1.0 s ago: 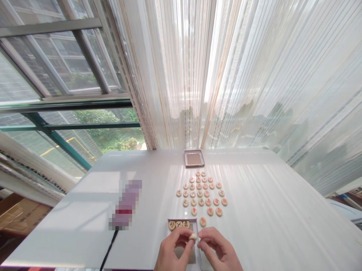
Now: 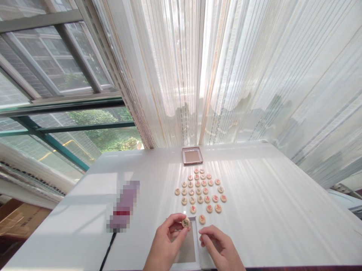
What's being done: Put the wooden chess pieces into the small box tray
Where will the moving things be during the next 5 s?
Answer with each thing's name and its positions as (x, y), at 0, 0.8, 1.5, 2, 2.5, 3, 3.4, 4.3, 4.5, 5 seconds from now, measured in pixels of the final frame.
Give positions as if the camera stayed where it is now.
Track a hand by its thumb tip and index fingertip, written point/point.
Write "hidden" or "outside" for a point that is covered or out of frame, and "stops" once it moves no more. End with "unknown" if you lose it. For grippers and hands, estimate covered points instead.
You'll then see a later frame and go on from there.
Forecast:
round wooden chess piece with black character: (186, 223) (196, 233) (195, 236) (195, 238) (194, 240) (192, 238) (192, 231) (192, 223) stops
left hand: (189, 227)/(187, 218) (194, 239)/(196, 237) (187, 236)/(191, 229) (189, 238)/(196, 240) (192, 244)/(197, 248) (188, 243)/(191, 232) (189, 235)/(194, 230) (190, 226)/(194, 223) (190, 226)/(193, 223) (189, 226)/(190, 223)
right hand: (203, 234)/(199, 235) (199, 231)/(199, 236) (204, 232)/(203, 239) (200, 241)/(197, 239) (200, 243)/(195, 239) (200, 243)/(196, 241) stops

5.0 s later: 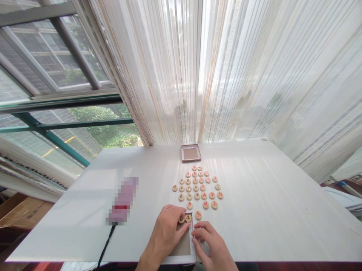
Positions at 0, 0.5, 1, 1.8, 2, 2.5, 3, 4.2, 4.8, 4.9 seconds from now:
left hand: (185, 221)/(186, 219) (181, 225)/(182, 215) (172, 224)/(174, 214) (168, 224)/(172, 214) (166, 222)/(171, 214) (173, 224)/(177, 213) (180, 225)/(183, 214) (170, 187)/(171, 184) (169, 180)/(170, 185) (170, 180)/(171, 185)
right hand: (196, 239)/(192, 238) (197, 238)/(192, 238) (197, 238)/(192, 237) (211, 231)/(207, 230) (211, 231)/(207, 231) (210, 230)/(207, 231) (210, 229)/(206, 230) (226, 214)/(224, 215) (219, 178)/(217, 179) (215, 172)/(213, 174)

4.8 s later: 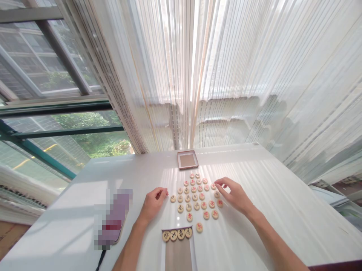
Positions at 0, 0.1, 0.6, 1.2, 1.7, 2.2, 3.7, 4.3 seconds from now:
round wooden chess piece with black cross-like character: (217, 194) (217, 194) (218, 194) (220, 194) (233, 204) (203, 254) hidden (177, 250)
left hand: (167, 190)/(168, 196) (168, 190)/(168, 196) (168, 192)/(169, 196) (168, 191)/(168, 195) (161, 198)/(162, 200) (202, 251)/(200, 247) (169, 243)/(168, 242) (179, 254)/(180, 240)
right hand: (218, 185)/(216, 186) (214, 179)/(211, 181) (207, 192)/(204, 192) (230, 199)/(220, 195) (234, 205)/(231, 200) (205, 261)/(201, 249) (204, 249)/(198, 248) (181, 250)/(180, 247)

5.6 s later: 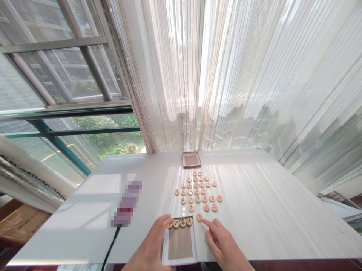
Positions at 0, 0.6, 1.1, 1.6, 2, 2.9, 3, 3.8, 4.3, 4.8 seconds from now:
round wooden chess piece with black cross-like character: hidden (235, 233) (226, 238) (218, 243) (217, 241) (217, 242) (217, 241) (220, 242) (217, 242) (219, 239)
small box tray with white rim: (180, 240) (215, 253) (215, 251) (212, 249) (211, 248) (212, 249) (212, 248) (214, 249) (212, 248) (211, 245)
left hand: (165, 267)/(173, 220) outside/(205, 234) (203, 244)/(200, 226) (203, 240)/(200, 230) (203, 236)/(200, 231) (202, 236)/(200, 229) (201, 234)/(200, 230) (201, 239)/(201, 227) (201, 238)/(201, 228) (203, 233)/(200, 229)
right hand: (208, 230)/(199, 219) (235, 232)/(230, 229) (227, 225)/(222, 221) (220, 238)/(215, 240) (218, 237)/(214, 237) (219, 237)/(215, 239) (219, 237)/(215, 238) (220, 237)/(216, 238) (218, 239)/(215, 239) (219, 236)/(217, 238)

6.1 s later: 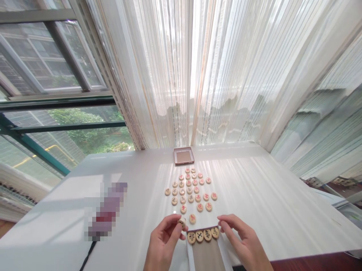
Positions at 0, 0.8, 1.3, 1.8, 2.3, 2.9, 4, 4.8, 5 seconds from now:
round wooden chess piece with black cross-like character: (182, 225) (182, 230) (193, 236) (198, 239) (199, 240) (223, 221) (208, 233) (208, 237) (206, 236)
small box tray with white rim: (207, 252) (207, 253) (207, 254) (202, 261) (202, 261) (202, 261) (205, 253) (204, 257) (202, 258)
left hand: (183, 222)/(182, 218) (186, 233)/(182, 225) (195, 242)/(192, 229) (199, 245)/(199, 230) (198, 244)/(200, 237) (186, 245)/(190, 237) (189, 240)/(194, 236) (195, 239)/(193, 232) (191, 237)/(191, 232)
right hand: (222, 223)/(218, 220) (218, 227)/(214, 223) (217, 230)/(214, 226) (202, 243)/(199, 238) (202, 243)/(198, 237) (223, 228)/(221, 219) (210, 235)/(206, 229) (210, 237)/(207, 233) (206, 239)/(203, 231)

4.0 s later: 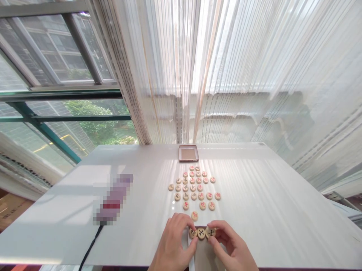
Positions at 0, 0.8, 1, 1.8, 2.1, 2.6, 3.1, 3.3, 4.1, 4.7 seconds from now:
round wooden chess piece with black cross-like character: (210, 233) (210, 236) (207, 235) (202, 237) (202, 239) (199, 247) (195, 248) stops
small box tray with white rim: (206, 252) (205, 256) (203, 257) (204, 260) (204, 260) (203, 261) (204, 256) (203, 256) (204, 254) (206, 252)
left hand: (190, 238)/(195, 234) (196, 237)/(195, 230) (192, 234)/(192, 230) (201, 242)/(202, 234) (186, 240)/(190, 229) (188, 252)/(195, 234) (186, 251)/(193, 235) (186, 248)/(192, 234) (186, 247)/(192, 234) (185, 244)/(192, 237)
right hand: (212, 235)/(208, 229) (211, 237)/(208, 232) (207, 239)/(205, 231) (202, 240)/(198, 231) (202, 239)/(201, 238) (199, 247)/(198, 246) (195, 246)/(195, 253) (196, 245)/(196, 252) (198, 252)/(192, 255) (213, 251)/(209, 249)

